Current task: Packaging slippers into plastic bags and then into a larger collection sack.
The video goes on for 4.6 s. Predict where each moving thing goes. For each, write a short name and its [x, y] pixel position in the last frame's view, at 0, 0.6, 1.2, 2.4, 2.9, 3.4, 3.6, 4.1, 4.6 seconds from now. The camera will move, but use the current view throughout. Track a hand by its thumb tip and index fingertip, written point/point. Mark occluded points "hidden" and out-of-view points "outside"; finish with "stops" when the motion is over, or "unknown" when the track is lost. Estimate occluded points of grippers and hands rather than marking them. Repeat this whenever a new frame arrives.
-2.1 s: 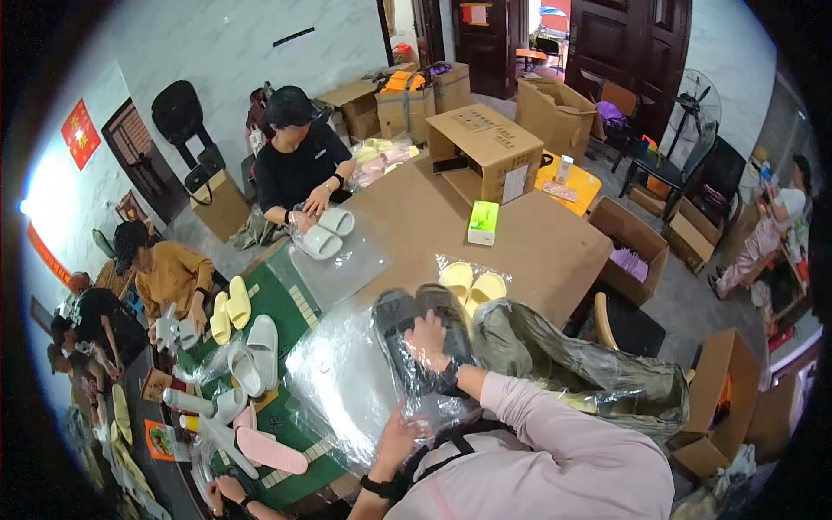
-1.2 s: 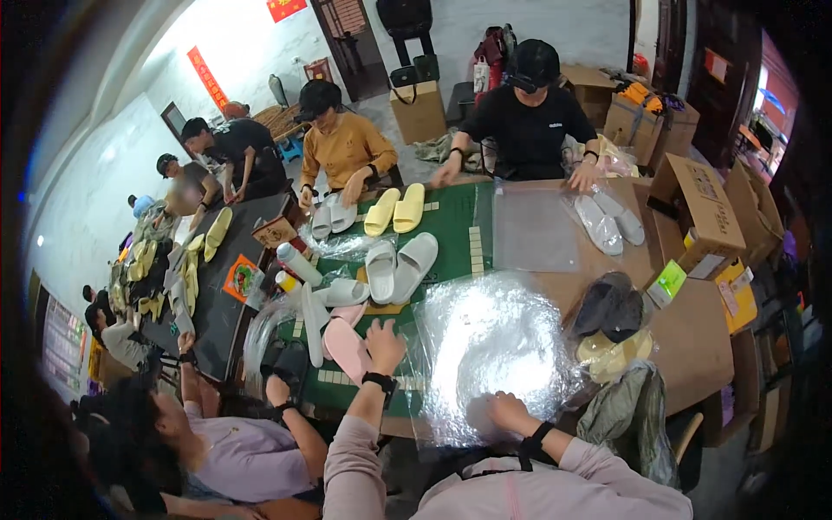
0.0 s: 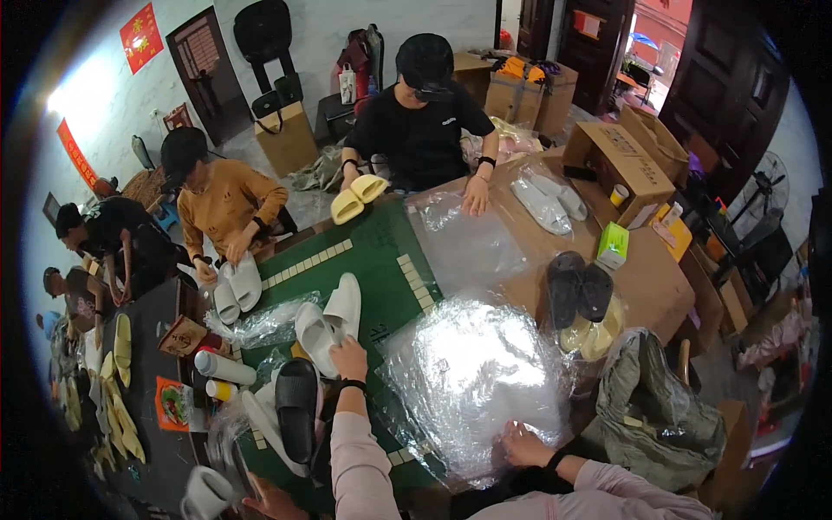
pair of white slippers: [329, 325] [381, 340] [484, 400] [475, 392] [476, 385] [472, 375] [490, 375] [530, 396] [571, 420]
left hand: [355, 347]/[345, 341] [412, 391]/[391, 383] [521, 433]/[504, 417] [501, 450]/[498, 441] [504, 442]/[499, 435] [512, 443]/[504, 427] [509, 444]/[502, 426] [501, 443]/[494, 437] [482, 425]/[480, 424]
right hand: [507, 457]/[504, 436] [504, 444]/[496, 426] [512, 402]/[506, 380] [483, 409]/[475, 393] [478, 392]/[477, 371] [491, 375]/[486, 367] [509, 375]/[498, 369] [545, 385]/[537, 388] [587, 405]/[573, 410]

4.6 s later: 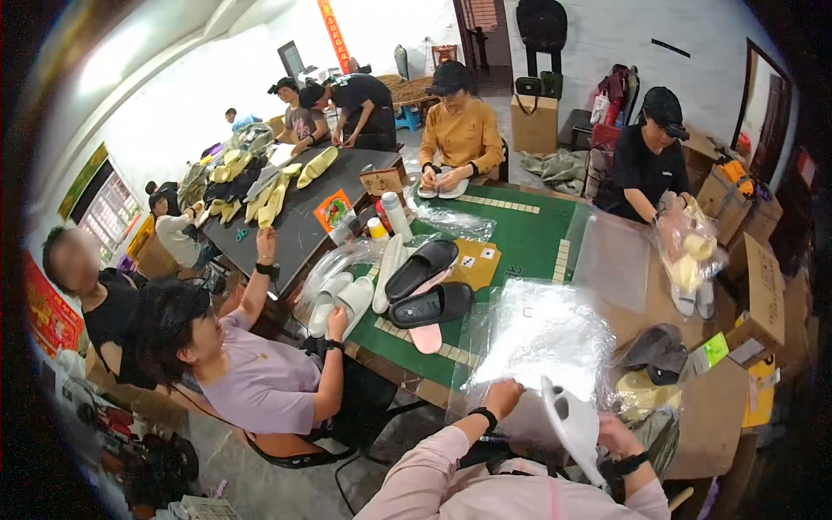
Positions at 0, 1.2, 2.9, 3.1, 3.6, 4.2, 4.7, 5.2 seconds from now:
pair of white slippers: [575, 426] [557, 421] [541, 347] [517, 364] [527, 382] [594, 342] [679, 358] [682, 361]
clear plastic bag: [536, 357] [539, 351] [531, 362] [518, 357] [529, 378] [601, 338] [677, 362] [680, 364]
left hand: [519, 390]/[518, 388] [511, 360]/[514, 358] [533, 418]/[549, 414] [522, 373]/[529, 365] [515, 360]/[530, 348] [561, 309]/[569, 302] [517, 420]/[521, 405] [515, 416]/[519, 399]
right hand: [594, 430]/[582, 425] [552, 427]/[560, 427] [537, 354]/[545, 352] [529, 368]/[535, 358] [567, 383]/[585, 350] [662, 335]/[662, 321] [678, 406]/[680, 399] [609, 400]/[626, 377]

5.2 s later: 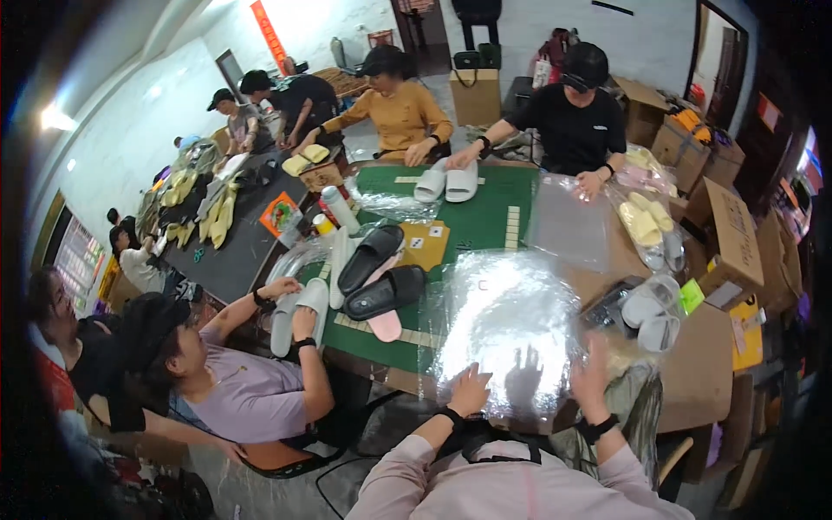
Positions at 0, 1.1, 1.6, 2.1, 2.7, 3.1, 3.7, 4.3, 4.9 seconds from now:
pair of black slippers: [378, 274] [383, 273] [404, 251] [480, 331] [506, 347] [508, 343] [506, 341] [507, 331] [532, 343]
left hand: [487, 391]/[489, 373] [396, 284]/[382, 260] [400, 264]/[398, 258] [471, 315]/[464, 316] [502, 361]/[493, 346] [484, 388]/[475, 366] [476, 387]/[469, 367] [481, 403]/[489, 382] [487, 401]/[496, 373]
right hand: [578, 362]/[591, 336] [491, 407]/[493, 389] [490, 411]/[494, 389] [495, 403]/[496, 386] [535, 360]/[546, 336] [545, 346]/[560, 328] [503, 351]/[505, 342] [517, 342]/[523, 330] [550, 356]/[549, 345]

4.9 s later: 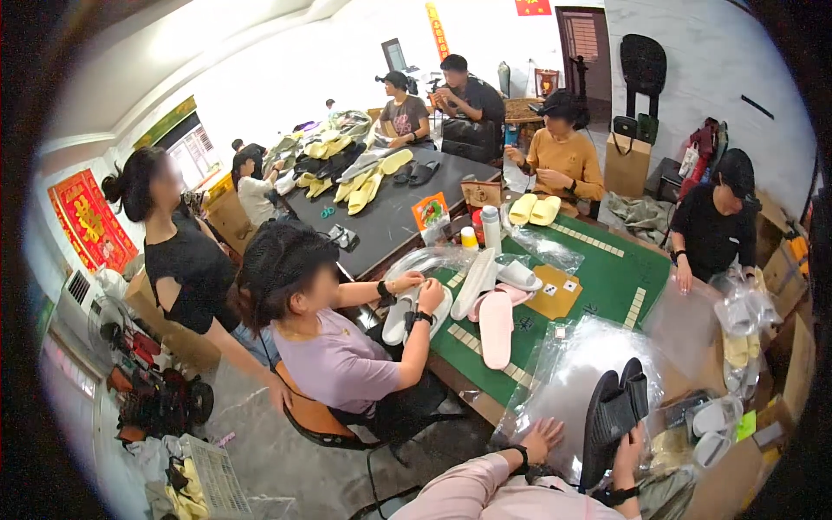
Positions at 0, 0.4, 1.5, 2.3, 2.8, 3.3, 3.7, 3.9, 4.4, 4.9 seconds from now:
pair of black slippers: [614, 419] [610, 419] [569, 471] [597, 441] [608, 420] [603, 387] [605, 377] [581, 371] [577, 370] [588, 365]
clear plastic bag: [578, 390] [578, 390] [599, 394] [610, 378] [607, 382] [600, 380] [592, 378] [583, 372] [579, 368] [598, 365]
left hand: [545, 458]/[566, 435] [540, 457]/[561, 439] [544, 409]/[549, 406] [579, 394]/[582, 392] [583, 414]/[596, 409] [568, 445]/[580, 446] [566, 439]/[575, 440] [568, 404]/[581, 396] [588, 353]/[596, 343] [594, 335]/[602, 329]
right hand: [623, 436]/[626, 426] [624, 435]/[628, 422] [591, 474]/[580, 467] [604, 451]/[607, 450] [592, 436]/[597, 435] [593, 397]/[602, 395] [599, 387]/[614, 381] [587, 398]/[599, 383] [589, 435]/[603, 413] [638, 363]/[640, 360]

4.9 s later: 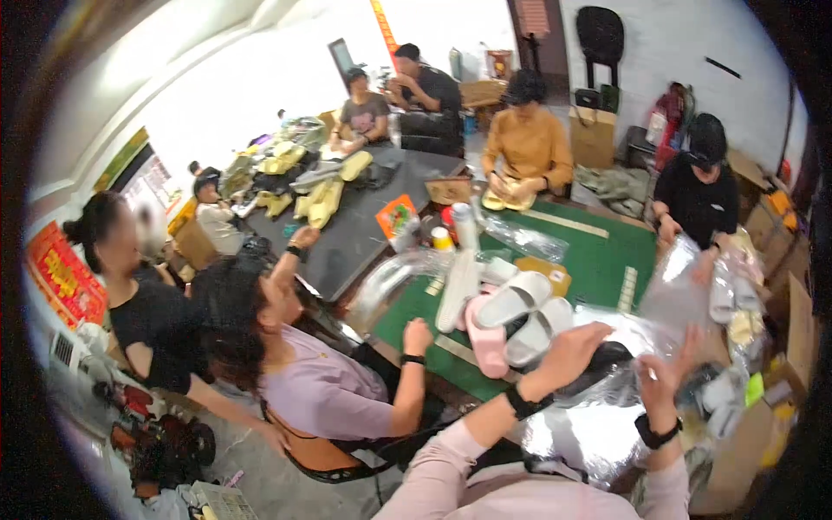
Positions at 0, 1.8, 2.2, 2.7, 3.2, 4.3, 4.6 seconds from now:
pair of black slippers: [601, 370] [752, 462] [724, 460] [768, 420] [729, 421] [706, 446] [714, 440]
pair of white slippers: [525, 316] [599, 353] [581, 400] [588, 401] stops
clear plastic bag: [611, 370] [763, 448] [735, 451] [766, 422] [726, 423] [706, 445] [712, 442]
left hand: [604, 339]/[611, 331] [597, 349]/[595, 343] [582, 413]/[577, 401] [579, 428]/[584, 412] [578, 446]/[586, 433] [551, 449]/[556, 443] [545, 448]/[550, 443]

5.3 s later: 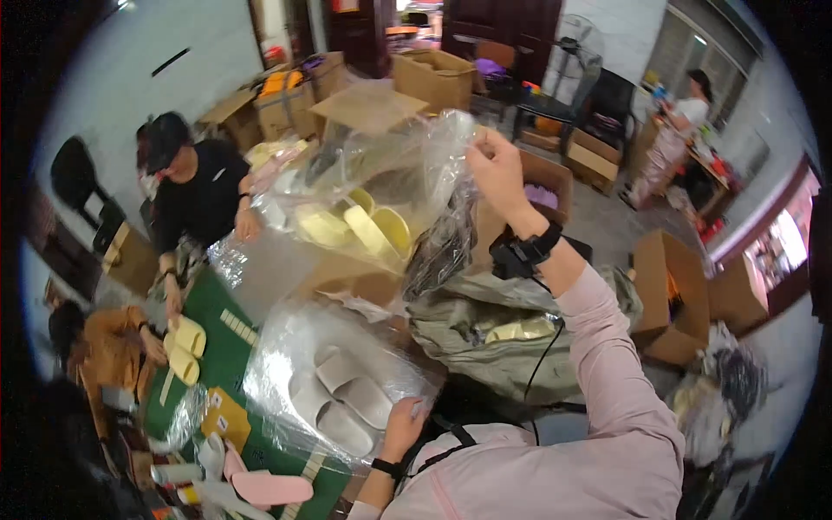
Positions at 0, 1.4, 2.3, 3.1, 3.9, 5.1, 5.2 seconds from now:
bagged black slippers: [435, 253] [552, 330] hidden hidden hidden hidden hidden
bagged yellow slippers: [361, 224] [539, 381] [538, 346] [538, 346] [538, 346] hidden hidden
pair of white slippers: [449, 149] [633, 331] [571, 335] hidden [556, 330] hidden hidden
pair of black slippers: [455, 214] hidden [584, 368] hidden [591, 334] hidden hidden
clear plastic bag: [449, 149] [631, 334] [569, 336] hidden [556, 330] hidden hidden
clear plastic bag: [455, 212] hidden [582, 369] hidden [591, 334] hidden hidden
large green woven sack: [507, 338] [507, 338] [527, 357] [535, 323] [534, 323] [490, 299] [490, 299]
left hand: [424, 409]/[420, 399] [525, 419]/[553, 417] [497, 283]/[498, 281] [501, 239]/[507, 229] [477, 292]/[480, 273] [390, 448]/[379, 441] [364, 450]/[353, 445]
right hand: [470, 151]/[474, 154] [615, 365]/[619, 365] [526, 377]/[530, 363] [550, 325]/[568, 301] [623, 346]/[627, 346] [346, 404]/[351, 394] [352, 395]/[356, 388]

